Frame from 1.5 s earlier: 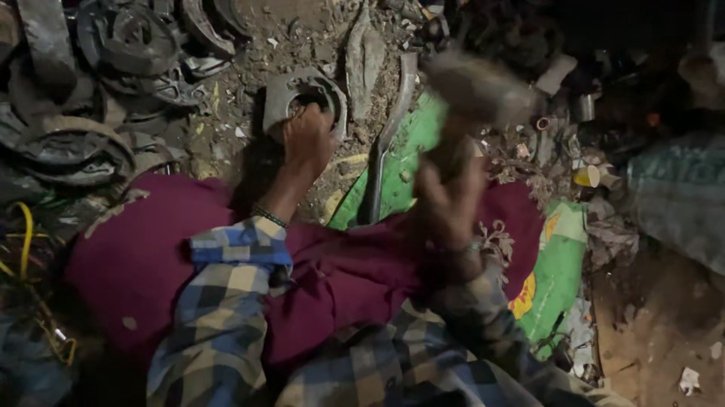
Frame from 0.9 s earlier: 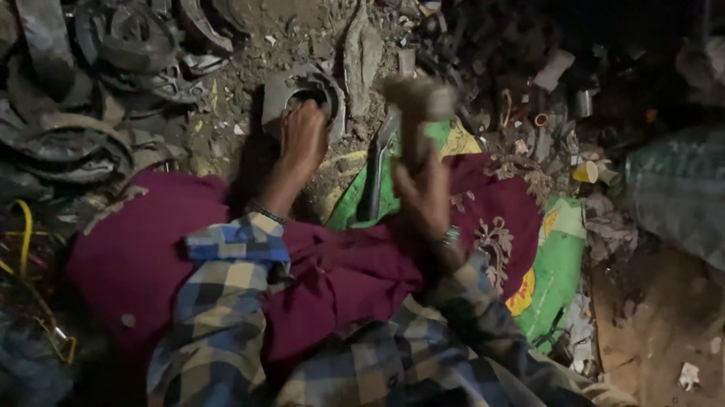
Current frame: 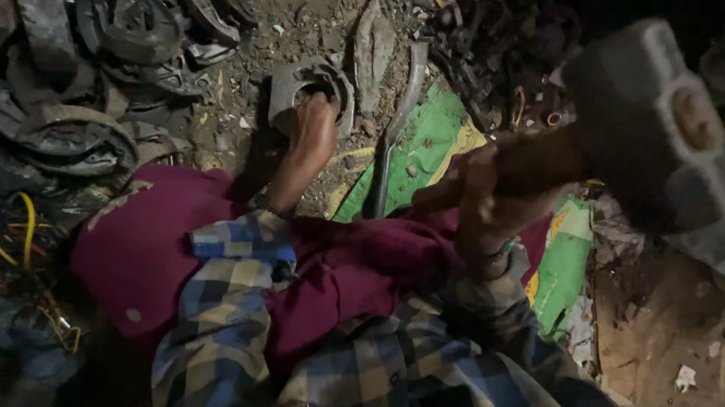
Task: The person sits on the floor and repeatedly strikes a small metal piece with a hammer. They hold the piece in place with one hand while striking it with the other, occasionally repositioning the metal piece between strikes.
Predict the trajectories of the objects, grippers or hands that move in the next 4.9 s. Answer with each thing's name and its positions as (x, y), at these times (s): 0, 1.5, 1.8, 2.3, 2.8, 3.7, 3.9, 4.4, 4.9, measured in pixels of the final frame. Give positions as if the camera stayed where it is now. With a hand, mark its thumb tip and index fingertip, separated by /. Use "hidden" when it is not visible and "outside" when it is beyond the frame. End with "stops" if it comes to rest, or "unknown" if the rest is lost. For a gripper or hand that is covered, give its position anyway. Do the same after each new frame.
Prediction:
wooden-handled hammer: (595, 153) (369, 132) (410, 121) (405, 122) (595, 139) (384, 121) (436, 108) (389, 130) (415, 126)
small curved metal piece: (331, 85) (328, 97) (335, 99) (335, 100) (338, 100) (337, 106) (339, 109) (329, 112) (338, 112)
left hand: (327, 110)/(335, 104) (316, 118)/(317, 122) (328, 136)/(327, 114) (321, 124)/(325, 127) (319, 120)/(324, 131) (323, 124)/(325, 127) (325, 121)/(330, 120) (313, 124)/(319, 126) (322, 136)/(327, 141)
right hand: (462, 166)/(494, 150) (382, 170)/(399, 152) (399, 163)/(417, 140) (389, 167)/(408, 133) (458, 151)/(494, 130) (379, 156)/(404, 123) (406, 150)/(427, 122) (379, 166)/(399, 139) (397, 163)/(416, 138)

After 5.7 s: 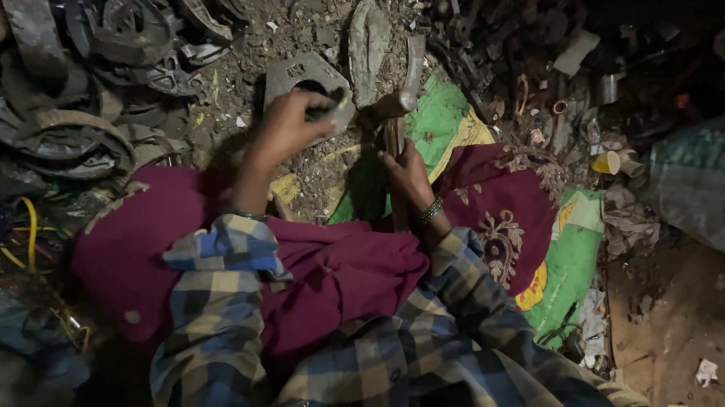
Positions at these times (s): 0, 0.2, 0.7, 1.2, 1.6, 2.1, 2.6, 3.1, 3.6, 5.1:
wooden-handled hammer: (392, 124) (390, 125) (390, 126) (390, 125) (390, 126) (389, 125) (464, 113) (422, 107) (394, 114) (484, 79)
small curved metal piece: (331, 110) (316, 126) (326, 116) (327, 85) (329, 87) (333, 100) (336, 104) (338, 100) stops
left hand: (338, 127)/(333, 105) (320, 91)/(318, 110) (316, 65)/(294, 104) (333, 84)/(302, 39) (328, 116)/(327, 80) (320, 117)/(322, 131) (324, 132)/(319, 132) (318, 120)/(320, 126) (333, 132)/(329, 126) (334, 130)/(327, 127)
right hand: (379, 150)/(395, 134) (378, 152)/(401, 134) (378, 151)/(391, 137) (375, 150)/(390, 136) (379, 153)/(393, 142) (378, 154)/(396, 139) (414, 152)/(430, 136) (398, 151)/(424, 124) (379, 150)/(399, 125) (431, 132)/(438, 116)

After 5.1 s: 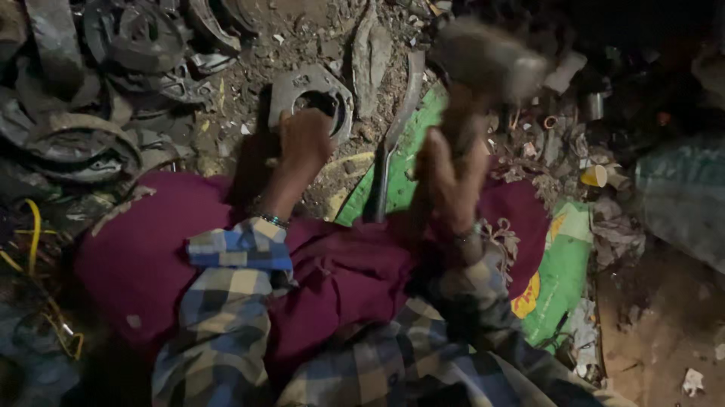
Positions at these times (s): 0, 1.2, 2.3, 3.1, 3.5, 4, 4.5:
wooden-handled hammer: (476, 90) (410, 121) (376, 133) (385, 137) (577, 140) (494, 120) (400, 129)
small curved metal piece: (335, 110) (335, 104) (329, 94) (329, 86) (333, 90) stops
left hand: (330, 139)/(322, 136) (320, 123)/(325, 122) (319, 133)/(323, 128) (323, 127)/(329, 123) (315, 125)/(324, 125) (322, 123)/(332, 119) (324, 128)/(333, 124)
right hand: (426, 140)/(432, 125) (395, 159)/(412, 143) (376, 170)/(396, 143) (384, 174)/(400, 161) (459, 171)/(475, 152) (443, 158)/(465, 135) (393, 164)/(412, 147)

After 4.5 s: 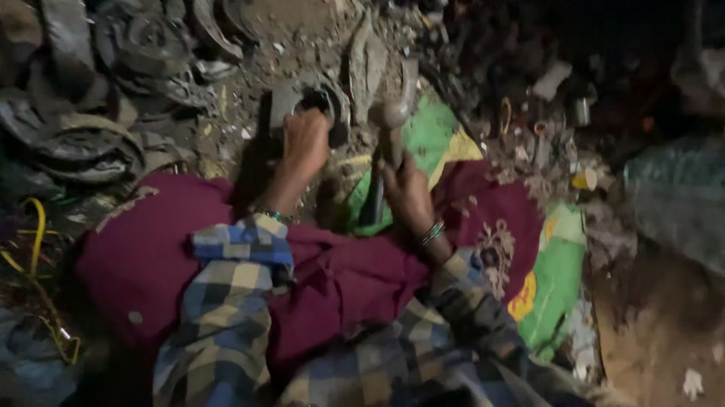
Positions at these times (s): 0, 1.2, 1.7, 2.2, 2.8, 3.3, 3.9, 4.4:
wooden-handled hammer: (392, 133) (372, 139) (540, 122) (434, 116) (395, 133) (364, 130) (424, 99) (453, 112)
small curved metal piece: (328, 99) (327, 97) (328, 98) (330, 102) (324, 105) (324, 107) (329, 116) (326, 116)
left hand: (319, 134)/(327, 130) (321, 118)/(329, 112) (329, 132)/(330, 122) (326, 115)/(325, 122) (319, 116)/(322, 120) (322, 124)/(320, 132) (319, 138)/(321, 142) (318, 152)/(317, 125)
right hand: (386, 167)/(404, 150) (374, 181)/(396, 149) (459, 167)/(463, 152) (417, 159)/(425, 145) (389, 168)/(404, 153) (371, 165)/(391, 157) (399, 140)/(406, 132) (444, 115)/(442, 133)

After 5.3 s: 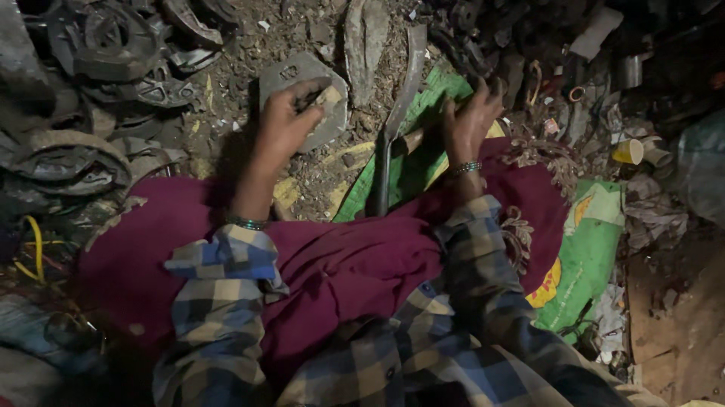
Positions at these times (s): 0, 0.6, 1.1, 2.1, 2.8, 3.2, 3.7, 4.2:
wooden-handled hammer: (489, 90) (470, 100) stops
small curved metal piece: (325, 99) (323, 107) (337, 119) (332, 106) (322, 96) (325, 98) stops
long curved metal blade: (393, 120) (393, 120) (393, 120) (390, 122) (392, 123) (368, 108) (343, 114) (355, 113)
left hand: (330, 105)/(331, 80) (318, 85)/(320, 80) (340, 116)/(335, 91) (351, 114)/(331, 79) (324, 114)/(314, 82) (326, 113)/(315, 88) (324, 116)/(312, 103) (323, 114)/(314, 100)
right hand: (446, 89)/(487, 61) (428, 102)/(454, 76) (357, 135)/(357, 114) (370, 170)/(383, 163) (383, 141)/(378, 145) (376, 175)/(382, 147) (371, 181)/(378, 163) (385, 161)/(387, 165)

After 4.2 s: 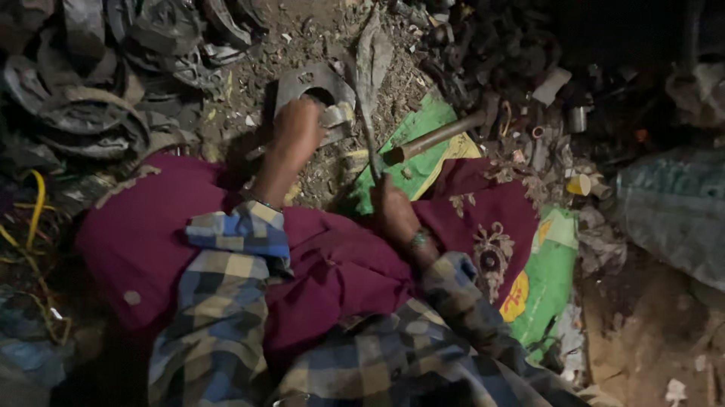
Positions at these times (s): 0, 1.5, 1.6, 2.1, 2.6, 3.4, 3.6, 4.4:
long curved metal blade: (367, 122) (403, 126) (358, 116) (371, 129) (399, 141) (426, 97) (548, 123) (389, 102)
left hand: (328, 129)/(321, 116) (328, 130)/(316, 119) (326, 132)/(316, 123) (321, 130)/(317, 122) (324, 130)/(319, 121) (328, 132)/(317, 120) (327, 135)/(321, 119) (312, 121)/(314, 122)
right hand: (381, 177)/(380, 183) (388, 174)/(394, 169) (369, 189)/(379, 178) (380, 181)/(389, 172) (398, 181)/(399, 171) (397, 181)/(410, 171) (404, 180)/(419, 169) (387, 184)/(402, 155)

